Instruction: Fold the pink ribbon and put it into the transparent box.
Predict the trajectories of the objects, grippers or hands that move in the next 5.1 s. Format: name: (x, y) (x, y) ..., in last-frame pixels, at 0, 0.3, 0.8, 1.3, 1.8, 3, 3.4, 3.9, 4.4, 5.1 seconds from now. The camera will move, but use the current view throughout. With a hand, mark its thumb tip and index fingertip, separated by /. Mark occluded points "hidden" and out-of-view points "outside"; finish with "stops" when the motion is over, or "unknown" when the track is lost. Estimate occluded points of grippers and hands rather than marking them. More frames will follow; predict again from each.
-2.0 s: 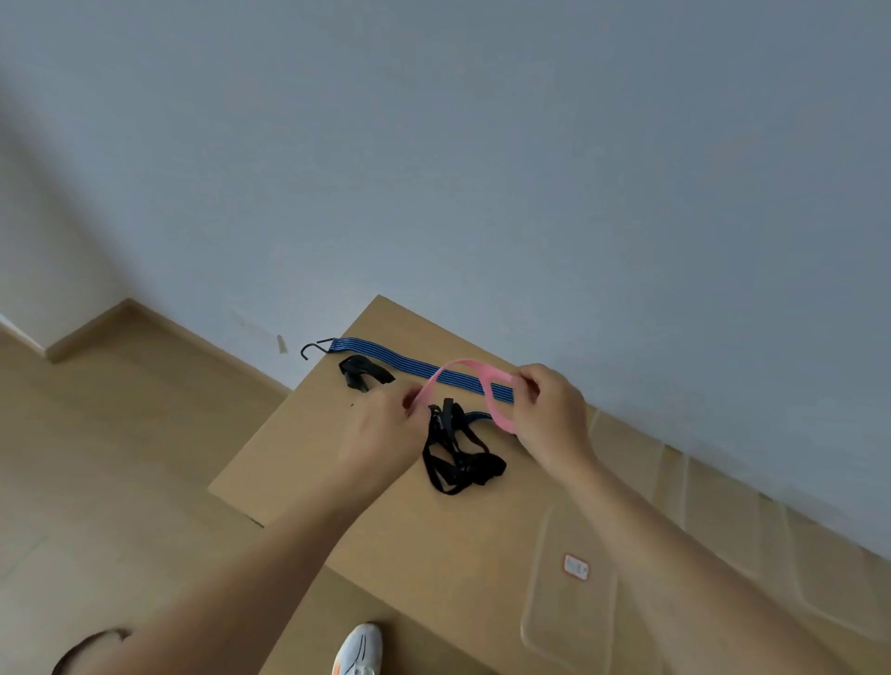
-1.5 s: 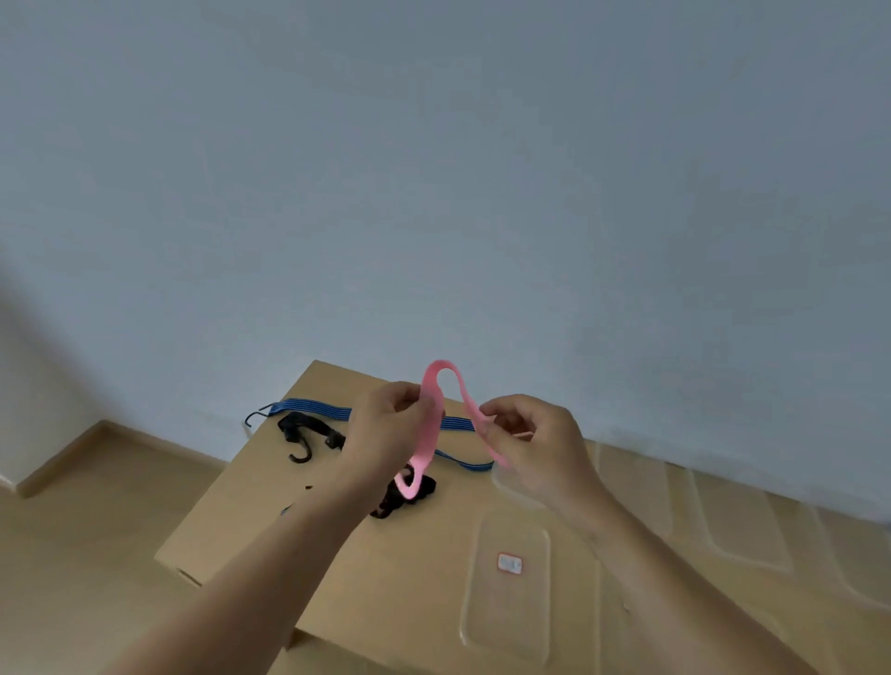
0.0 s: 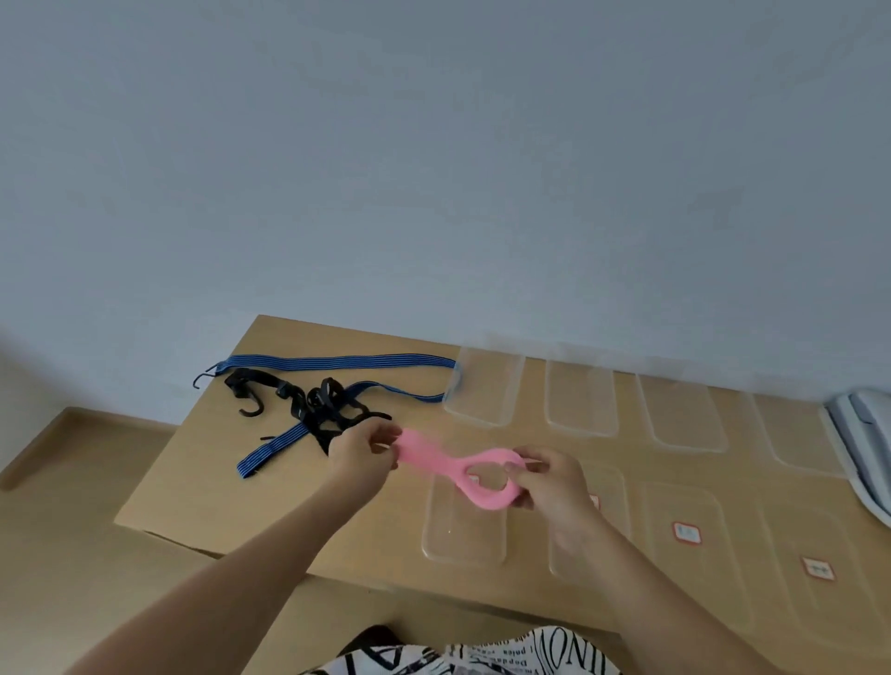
black strap with hooks: (317, 406) (317, 406) (317, 409) (304, 400) (322, 349) (407, 339) (597, 469) (703, 599) (581, 669) outside
left hand: (392, 451)/(399, 435) (389, 466)/(398, 453) (309, 425)/(319, 414) (301, 405)/(302, 387) (320, 371)/(338, 325) (342, 349)/(404, 296) (599, 259)/(614, 280) (689, 249)/(700, 266) (513, 351)/(538, 346) outside
right hand: (506, 469)/(507, 452) (502, 470)/(505, 455) (355, 436)/(365, 407) (339, 402)/(337, 401) (321, 326)/(309, 323) (478, 187)/(481, 152) (609, 270)/(607, 194) (772, 467)/(646, 380) outside outside

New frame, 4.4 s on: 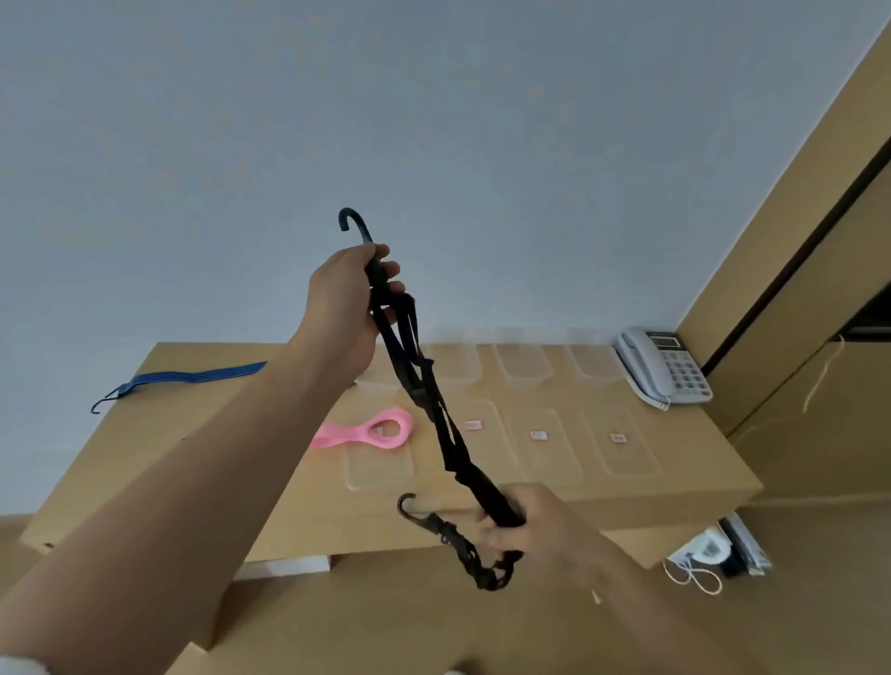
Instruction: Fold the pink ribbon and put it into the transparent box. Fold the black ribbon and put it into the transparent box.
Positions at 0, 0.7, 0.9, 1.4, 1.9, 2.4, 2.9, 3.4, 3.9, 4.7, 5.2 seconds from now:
black strap with hooks: (439, 418) (545, 433) (577, 411) (587, 403) (608, 395) (559, 419) (543, 417) (532, 420) (536, 432) stops
blue striped strap with hooks: (223, 373) (223, 373) (223, 373) (223, 373) (223, 373) (223, 373) (223, 373) (223, 373) (223, 373) (241, 328) (151, 299)
left hand: (377, 257)/(391, 256) (571, 464)/(562, 439) (590, 462)/(588, 439) (580, 414)/(579, 393) (589, 389)/(598, 368) (527, 418)/(548, 407) (551, 421)/(521, 400) (485, 438)/(478, 413) (452, 436)/(441, 421) (193, 497)/(192, 491) (196, 431)/(190, 419)
right hand: (484, 536)/(484, 523) (541, 389)/(547, 403) (586, 351)/(592, 371) (632, 420)/(630, 394) (624, 403)/(588, 411) (579, 427)/(583, 409) (545, 435)/(555, 407) (537, 431)/(544, 404) (488, 433)/(481, 409) (275, 411)/(270, 378) (197, 420)/(182, 418)

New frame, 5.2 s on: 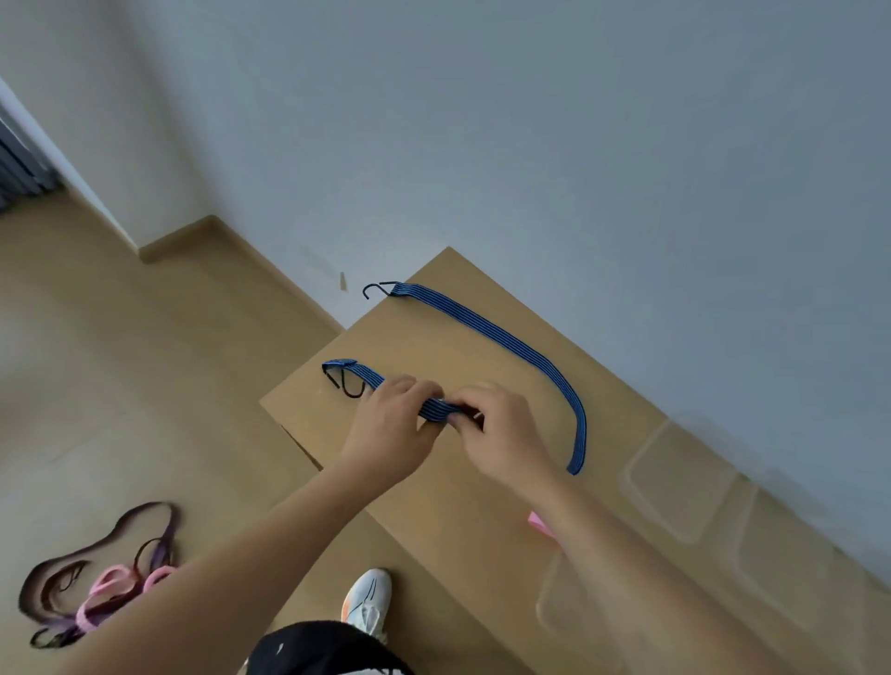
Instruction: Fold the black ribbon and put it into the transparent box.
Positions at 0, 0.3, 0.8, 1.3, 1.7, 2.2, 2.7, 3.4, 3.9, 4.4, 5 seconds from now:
blue striped strap with hooks: (557, 379) (548, 462) (439, 422) (481, 353) (648, 485) outside outside outside outside outside outside
left hand: (438, 421)/(439, 398) (394, 399)/(413, 393) (410, 384)/(444, 365) (418, 342)/(450, 336) (494, 465)/(516, 484) outside outside outside outside outside outside
right hand: (447, 416)/(435, 403) (542, 400)/(566, 391) (451, 401)/(432, 399) (504, 425)/(516, 414) (857, 667)/(889, 634) outside outside outside outside outside outside

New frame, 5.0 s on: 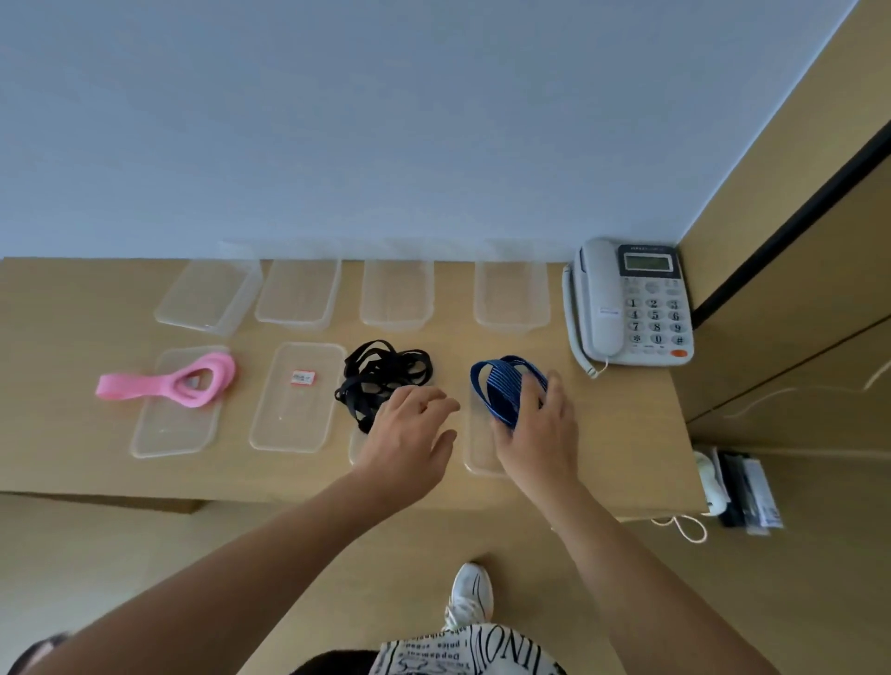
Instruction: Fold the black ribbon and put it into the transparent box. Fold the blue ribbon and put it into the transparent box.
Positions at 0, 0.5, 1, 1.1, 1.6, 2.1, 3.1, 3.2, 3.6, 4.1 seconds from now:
left hand: (445, 436)/(451, 408) (280, 480)/(278, 444) outside outside outside outside outside outside outside outside
right hand: (498, 418)/(529, 375) (370, 477)/(398, 423) outside/(8, 611) outside outside outside outside outside outside outside

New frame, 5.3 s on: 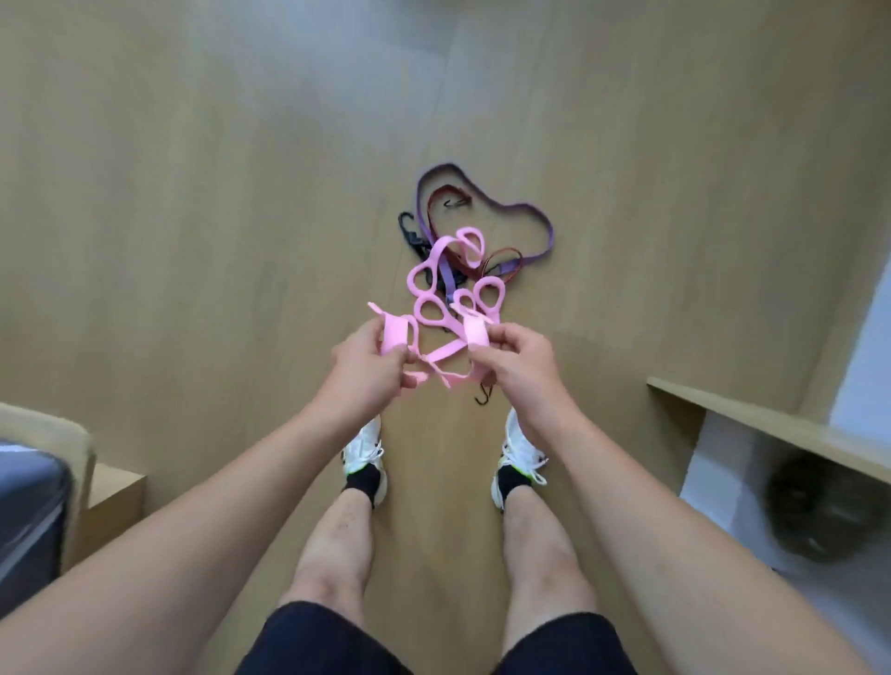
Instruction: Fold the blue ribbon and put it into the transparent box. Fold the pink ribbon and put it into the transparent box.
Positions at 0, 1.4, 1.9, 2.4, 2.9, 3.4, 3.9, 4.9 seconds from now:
pink figure-eight band: (397, 334) hidden hidden hidden hidden outside hidden hidden
pink figure-eight band: (476, 334) hidden hidden outside outside outside outside outside

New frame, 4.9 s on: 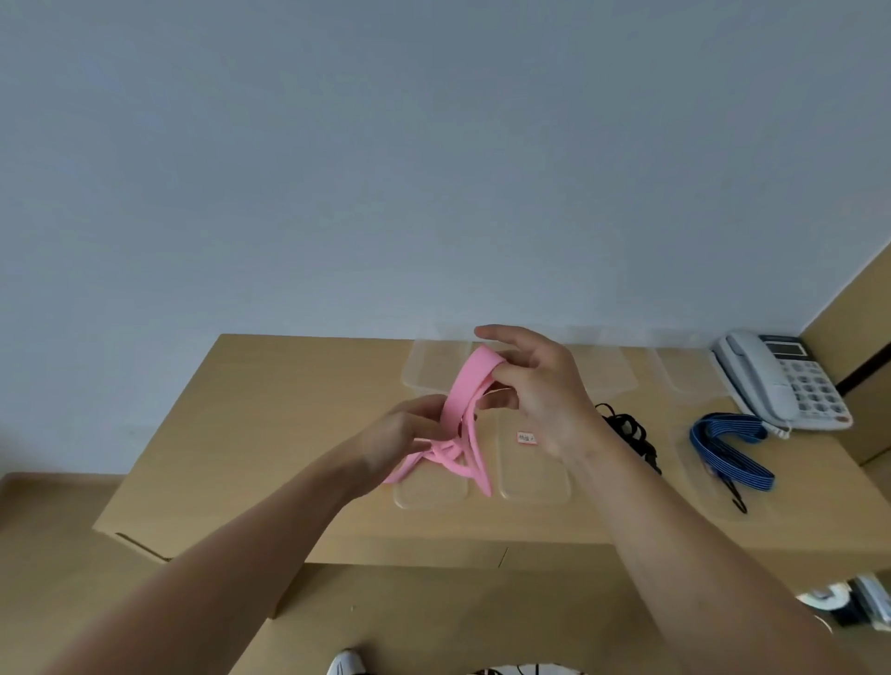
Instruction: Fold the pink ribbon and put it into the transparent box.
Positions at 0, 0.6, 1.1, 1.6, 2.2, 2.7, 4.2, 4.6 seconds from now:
pink figure-eight band: (468, 390) (432, 375) (410, 389) (395, 443) (424, 471) (416, 471) hidden hidden
left hand: (447, 441)/(475, 427) (421, 397)/(437, 389) (405, 407)/(411, 417) (369, 434)/(364, 437) (377, 453)/(382, 453) (323, 514)/(321, 499) outside outside
right hand: (490, 372)/(474, 336) (453, 372)/(436, 353) (433, 360)/(399, 342) (435, 454)/(433, 424) (462, 472)/(474, 457) (446, 471)/(445, 447) outside outside

